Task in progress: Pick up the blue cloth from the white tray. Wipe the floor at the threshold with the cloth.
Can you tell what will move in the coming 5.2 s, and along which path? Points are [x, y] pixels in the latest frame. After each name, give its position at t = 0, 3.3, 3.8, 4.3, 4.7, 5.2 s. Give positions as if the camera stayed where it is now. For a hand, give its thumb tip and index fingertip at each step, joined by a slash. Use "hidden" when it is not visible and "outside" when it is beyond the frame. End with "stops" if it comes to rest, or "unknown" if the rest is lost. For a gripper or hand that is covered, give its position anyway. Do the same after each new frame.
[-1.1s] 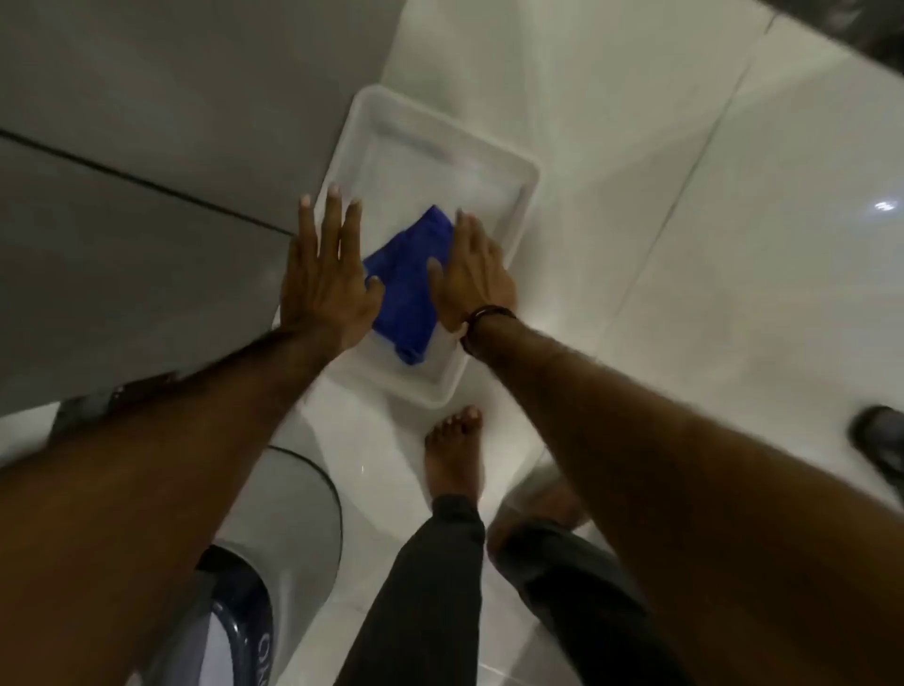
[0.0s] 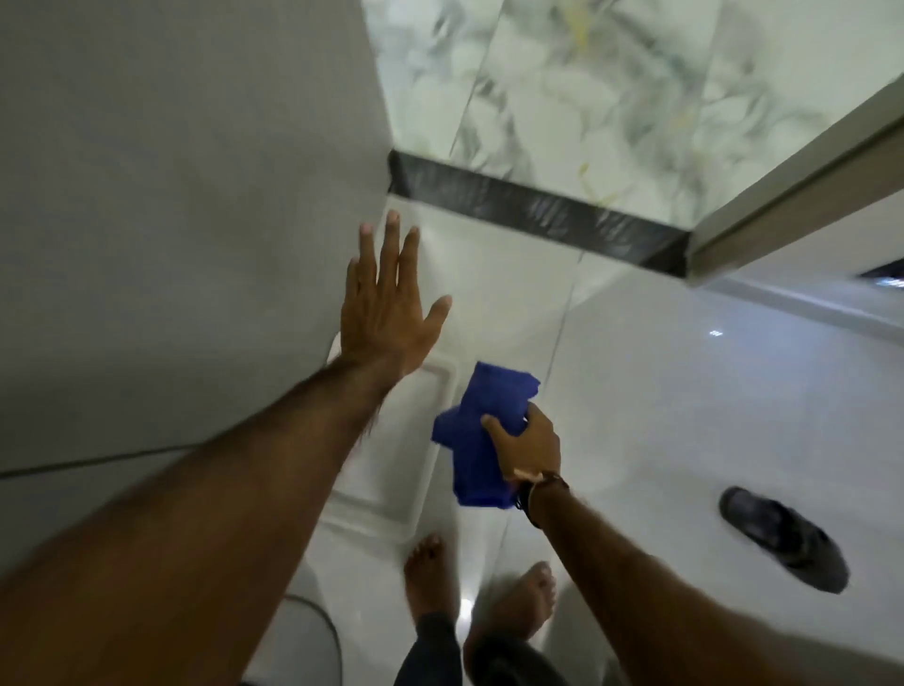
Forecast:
blue cloth: [486, 431] [677, 234] [615, 209] [551, 184] [680, 228] [683, 224]
left hand: [453, 295]/[409, 223] [526, 323]/[532, 278] unknown
right hand: [495, 418]/[512, 419] [663, 244]/[685, 232] unknown

